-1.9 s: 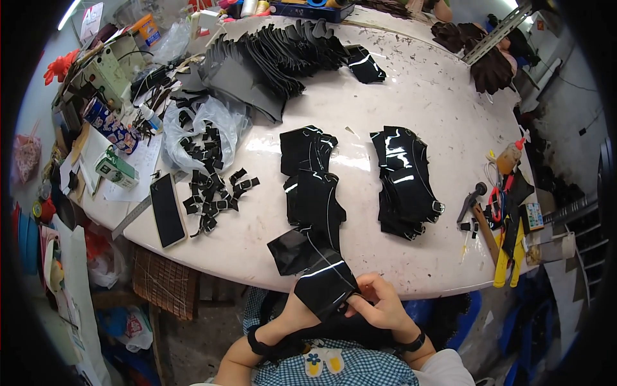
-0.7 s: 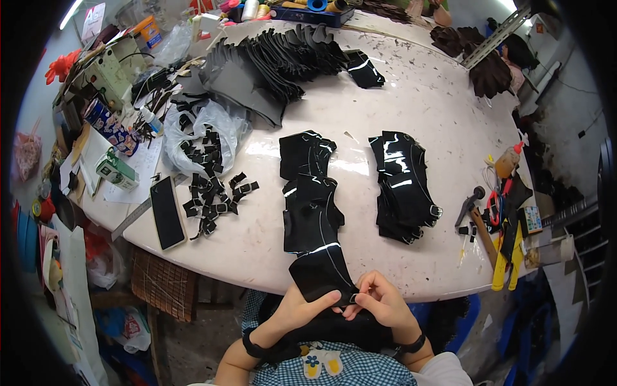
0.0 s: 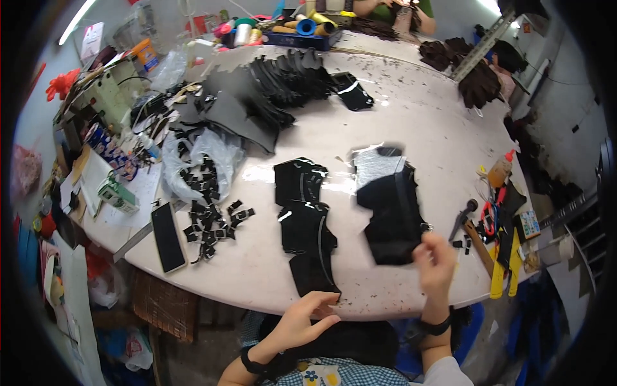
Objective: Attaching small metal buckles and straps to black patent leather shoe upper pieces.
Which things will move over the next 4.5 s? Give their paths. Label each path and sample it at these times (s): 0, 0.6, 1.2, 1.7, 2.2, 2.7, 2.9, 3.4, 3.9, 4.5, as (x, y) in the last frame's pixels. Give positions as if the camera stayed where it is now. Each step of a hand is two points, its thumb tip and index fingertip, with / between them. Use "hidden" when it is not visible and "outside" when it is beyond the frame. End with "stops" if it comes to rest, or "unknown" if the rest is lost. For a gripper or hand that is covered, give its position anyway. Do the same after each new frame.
black patent shoe upper with buckle: (389, 207) (402, 199) stops
black patent shoe upper: (310, 251) (310, 251) (310, 251) (310, 251) (310, 251) (310, 251) (310, 251) (312, 253) (312, 265) (312, 269)
small metal buckle with black strap: (242, 215) (242, 215) (260, 231) (347, 311) (344, 312) (344, 314) (345, 319) (356, 312) (353, 309) (351, 305)
left hand: (337, 318)/(337, 298) (248, 228)/(250, 222) (256, 237)/(252, 234) (339, 310)/(337, 304) (344, 317)/(339, 303) (338, 318)/(334, 312) (336, 322)/(335, 314) (312, 291)/(296, 281) (319, 306)/(313, 291) (336, 309)/(337, 298)
right hand: (412, 249)/(416, 241) (416, 248)/(422, 241) (382, 296)/(384, 293) (339, 319)/(350, 303) (353, 307)/(345, 304) (352, 311)/(348, 309) (347, 323)/(345, 318) (358, 313)/(359, 311) (351, 313)/(348, 310) (351, 305)/(352, 302)

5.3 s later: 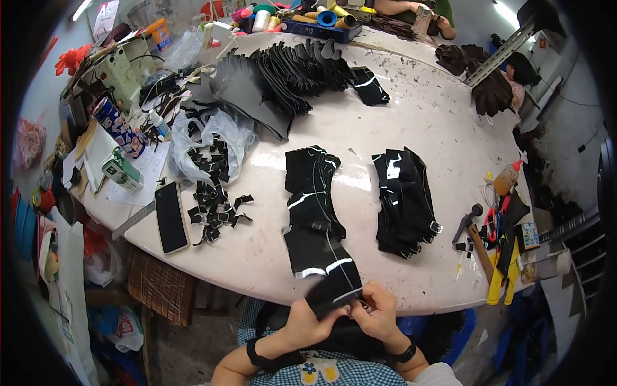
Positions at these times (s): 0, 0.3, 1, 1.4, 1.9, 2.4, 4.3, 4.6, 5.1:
black patent shoe upper: (323, 267) (413, 302) (313, 283) (313, 270) (315, 271) (321, 277) (409, 197) stops
small metal buckle with black strap: (361, 303) (352, 295) (347, 305) (346, 299) (346, 305) (355, 301) hidden hidden hidden
left hand: (344, 311)/(348, 298) (346, 317)/(351, 302) (336, 307)/(342, 294) (332, 303)/(333, 294) (335, 304)/(337, 301) (339, 312)/(340, 298) (297, 275)/(301, 251) (227, 226)/(229, 214) (229, 223)/(227, 219)
right hand: (352, 302)/(355, 295) (354, 310)/(355, 292) (346, 307)/(351, 297) (347, 299)/(355, 295) (352, 302)/(355, 300) (350, 301)/(350, 293) outside outside outside

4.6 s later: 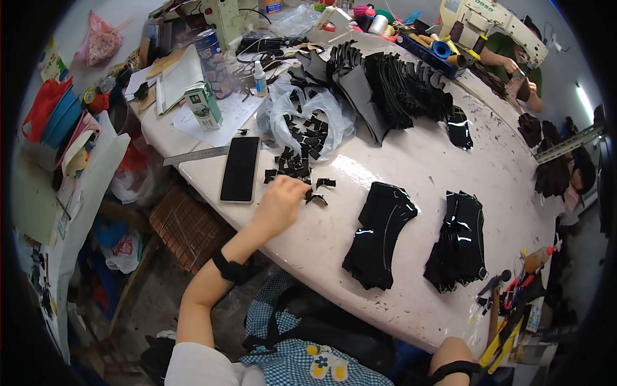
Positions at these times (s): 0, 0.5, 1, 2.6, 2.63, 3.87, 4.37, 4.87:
small metal buckle with black strap: hidden (304, 195) (358, 264) (385, 318) (387, 318) (385, 322) (387, 318) (382, 318)
left hand: (301, 199)/(309, 189) (303, 197)/(305, 193) (347, 265)/(350, 257) (373, 305)/(379, 296) (374, 298)/(380, 288) unknown

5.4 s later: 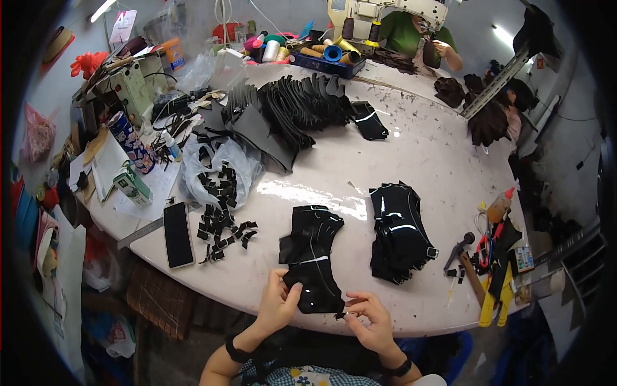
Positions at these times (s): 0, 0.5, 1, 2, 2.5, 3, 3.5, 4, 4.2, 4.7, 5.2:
black patent shoe upper: (310, 270) (312, 274) (309, 285) (312, 281) (305, 296) (304, 288) (305, 289) (308, 291) (393, 221) (399, 228) (399, 228)
small metal buckle with black strap: (344, 314) (346, 314) (345, 315) (348, 314) (343, 316) (339, 314) (342, 324) (347, 311) (429, 249) stops
small metal buckle with black strap: hidden hidden hidden hidden hidden hidden hidden hidden hidden (240, 245) (305, 296)
left hand: (300, 285)/(291, 276) (330, 319)/(332, 309) (332, 318)/(332, 306) (334, 314)/(335, 303) (337, 324)/(335, 311) (324, 315)/(323, 306) (325, 320)/(326, 311) (327, 329)/(326, 315) (325, 324)/(325, 312) (259, 250)/(253, 246) (292, 293)/(297, 289)
right hand: (346, 315)/(347, 311) (345, 316)/(345, 312) (340, 318)/(343, 311) (341, 318)/(342, 305) (339, 318)/(341, 313) (340, 314)/(350, 308) (347, 321)/(348, 317) (356, 312)/(355, 307) (425, 257)/(424, 250) (432, 267)/(440, 257) (375, 307)/(375, 304)

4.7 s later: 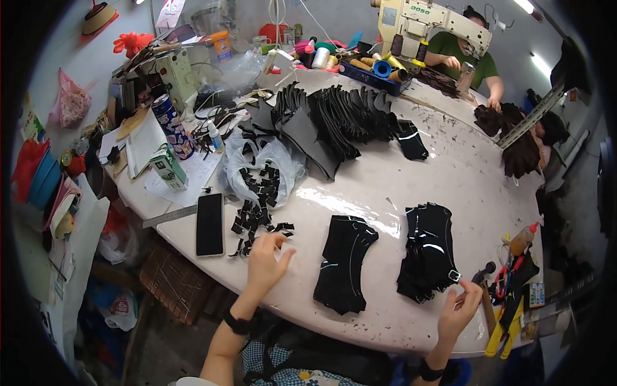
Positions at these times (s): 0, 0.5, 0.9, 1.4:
small metal buckle with black strap: (275, 243) (333, 302) (359, 328) (359, 333)
left hand: (293, 251)/(288, 246) (320, 297)/(326, 294) (346, 336)/(358, 331) (354, 337)/(360, 328)
right hand: (455, 291)/(464, 282) (397, 322)/(397, 319) (363, 331)/(354, 340) (359, 336)/(360, 336)

